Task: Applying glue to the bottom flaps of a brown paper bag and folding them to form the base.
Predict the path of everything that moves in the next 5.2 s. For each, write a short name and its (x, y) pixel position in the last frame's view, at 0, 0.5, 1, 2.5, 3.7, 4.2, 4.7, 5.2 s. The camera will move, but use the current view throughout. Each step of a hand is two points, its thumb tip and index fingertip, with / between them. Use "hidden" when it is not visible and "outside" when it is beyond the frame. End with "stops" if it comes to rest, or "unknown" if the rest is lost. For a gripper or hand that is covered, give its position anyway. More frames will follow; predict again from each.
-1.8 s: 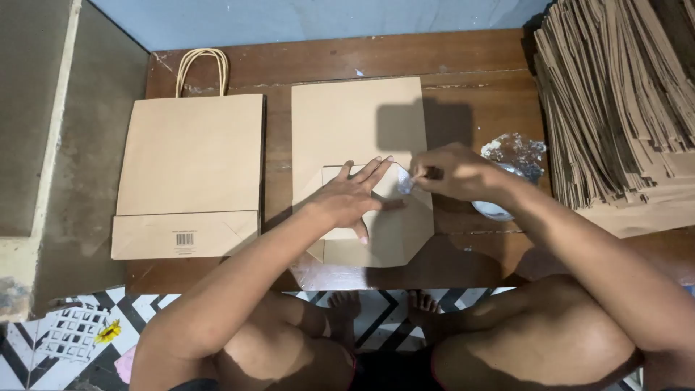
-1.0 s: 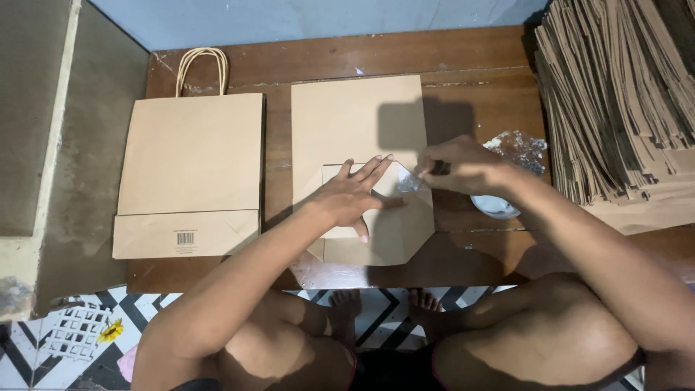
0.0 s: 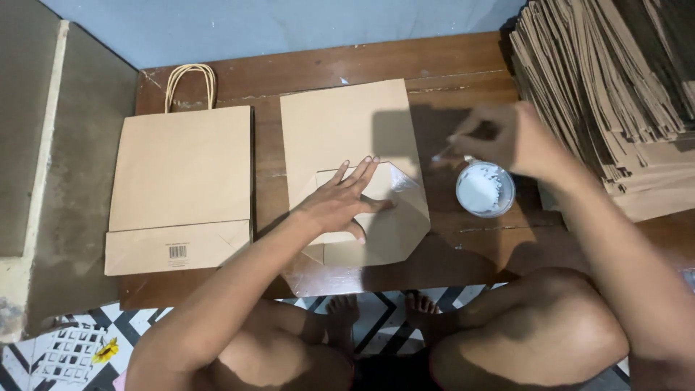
brown paper bag without handles: (352, 171) (367, 166) stops
thin wooden glue stick: (446, 152) (484, 175) (503, 162) (340, 203) (333, 197) (340, 184) (339, 186) (342, 195)
left hand: (364, 243)/(386, 207) (340, 187)/(349, 168) (315, 228)/(311, 198) (319, 224)/(314, 192) (325, 224)/(309, 189) (331, 233)/(312, 189) stops
right hand: (458, 143)/(464, 140) (498, 177)/(495, 168) (520, 155)/(521, 153) (346, 215)/(350, 212) (344, 213)/(351, 207) (353, 199)/(365, 197) (353, 195)/(366, 198) (359, 211)/(365, 207)

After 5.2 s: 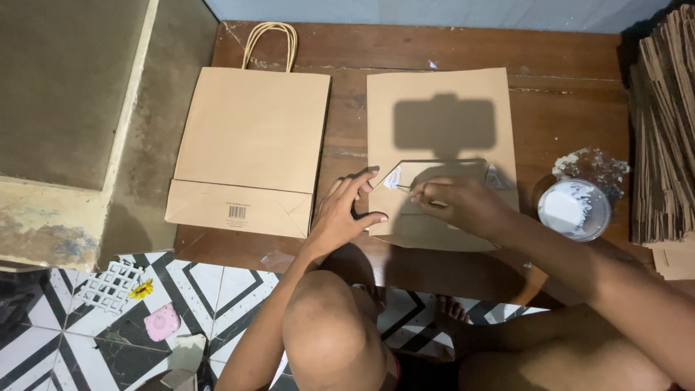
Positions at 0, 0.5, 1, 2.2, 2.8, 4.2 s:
thin wooden glue stick: (408, 188) (413, 175) (408, 181) (395, 191) (392, 193) (572, 198)
right hand: (422, 207)/(431, 205) (426, 193)/(438, 195) (417, 202)/(431, 205) (404, 209)/(417, 209) (407, 210)/(414, 205) (587, 206)/(585, 196)

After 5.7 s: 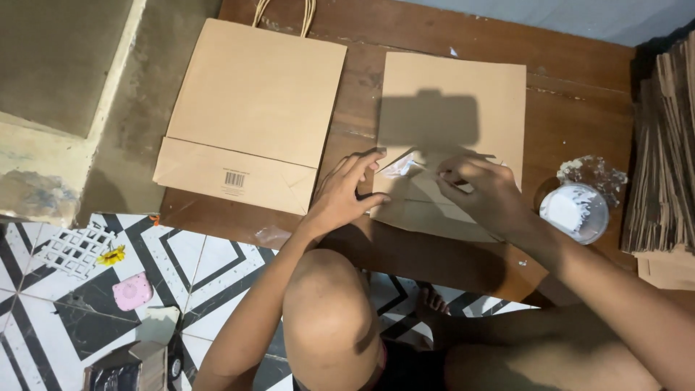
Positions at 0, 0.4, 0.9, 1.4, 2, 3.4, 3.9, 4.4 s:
thin wooden glue stick: (431, 171) (426, 185) (422, 182) (426, 175) (418, 176) (402, 178) (402, 175) (409, 171)
right hand: (439, 180)/(453, 183) (436, 193)/(450, 195) (433, 197)/(438, 192) (436, 188)/(449, 186) (424, 191)/(436, 188) (405, 191)/(418, 189) (410, 183)/(425, 180) (410, 182)/(427, 179)

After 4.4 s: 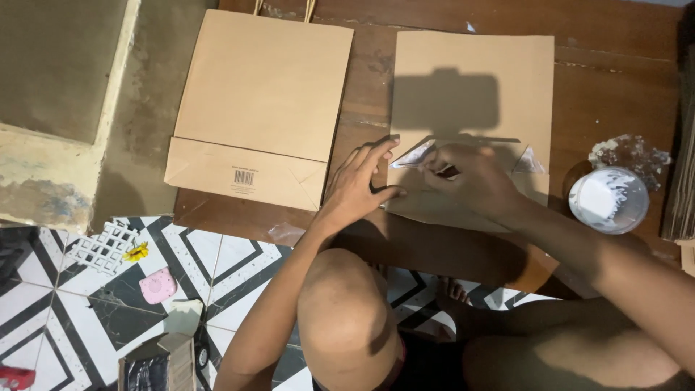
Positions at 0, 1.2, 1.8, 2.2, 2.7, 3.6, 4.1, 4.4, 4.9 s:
thin wooden glue stick: (421, 161) (458, 149) (443, 190) (437, 183) (589, 194) (608, 196) (621, 175) (687, 212) (673, 181)
right hand: (423, 173)/(441, 169) (454, 152)/(467, 160) (435, 188)/(451, 188) (425, 186)/(441, 179) (559, 185)/(578, 176) (567, 181)/(591, 177) (576, 164)/(592, 157) (662, 201)/(658, 191) (619, 233)/(636, 210)

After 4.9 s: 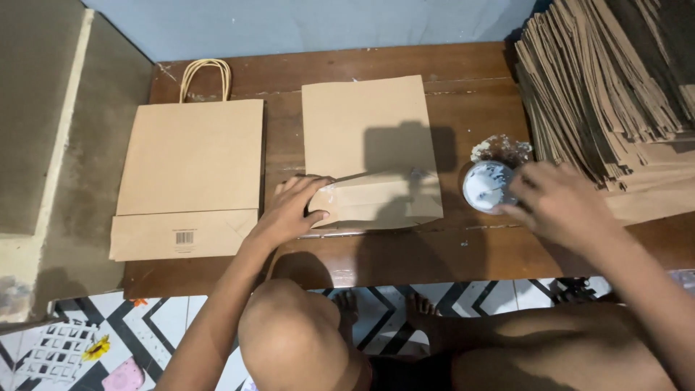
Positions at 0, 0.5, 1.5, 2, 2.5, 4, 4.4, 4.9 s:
plastic cup of white glue: (491, 187) (481, 164) stops
left hand: (324, 217)/(329, 181) (336, 240)/(332, 185) (339, 240)/(339, 199) (374, 223)/(376, 208) (370, 227)/(372, 202) (336, 230)/(313, 190) (333, 232)/(326, 204) (335, 234)/(337, 205)
right hand: (503, 208)/(511, 188) (480, 212)/(489, 212) (414, 229)/(405, 205) (404, 218)/(405, 200) (365, 161)/(370, 145) (389, 164)/(393, 152) stops

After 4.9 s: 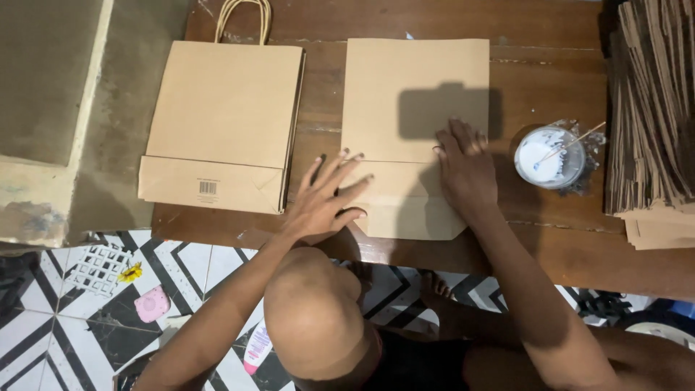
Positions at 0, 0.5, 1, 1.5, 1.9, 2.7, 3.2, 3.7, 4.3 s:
left hand: (364, 214)/(370, 184) (398, 185)/(393, 179) (437, 189)/(444, 147) (365, 195)/(384, 170) (365, 196)/(384, 172) (363, 196)/(380, 173) (380, 171)/(370, 171) (435, 165)/(427, 167) (409, 158)/(406, 135)
right hand: (437, 148)/(439, 134) (442, 148)/(441, 135) (442, 151)/(438, 126) (441, 144)/(441, 132) (373, 132)/(383, 107) (436, 145)/(446, 122) (441, 142)/(446, 125) stops

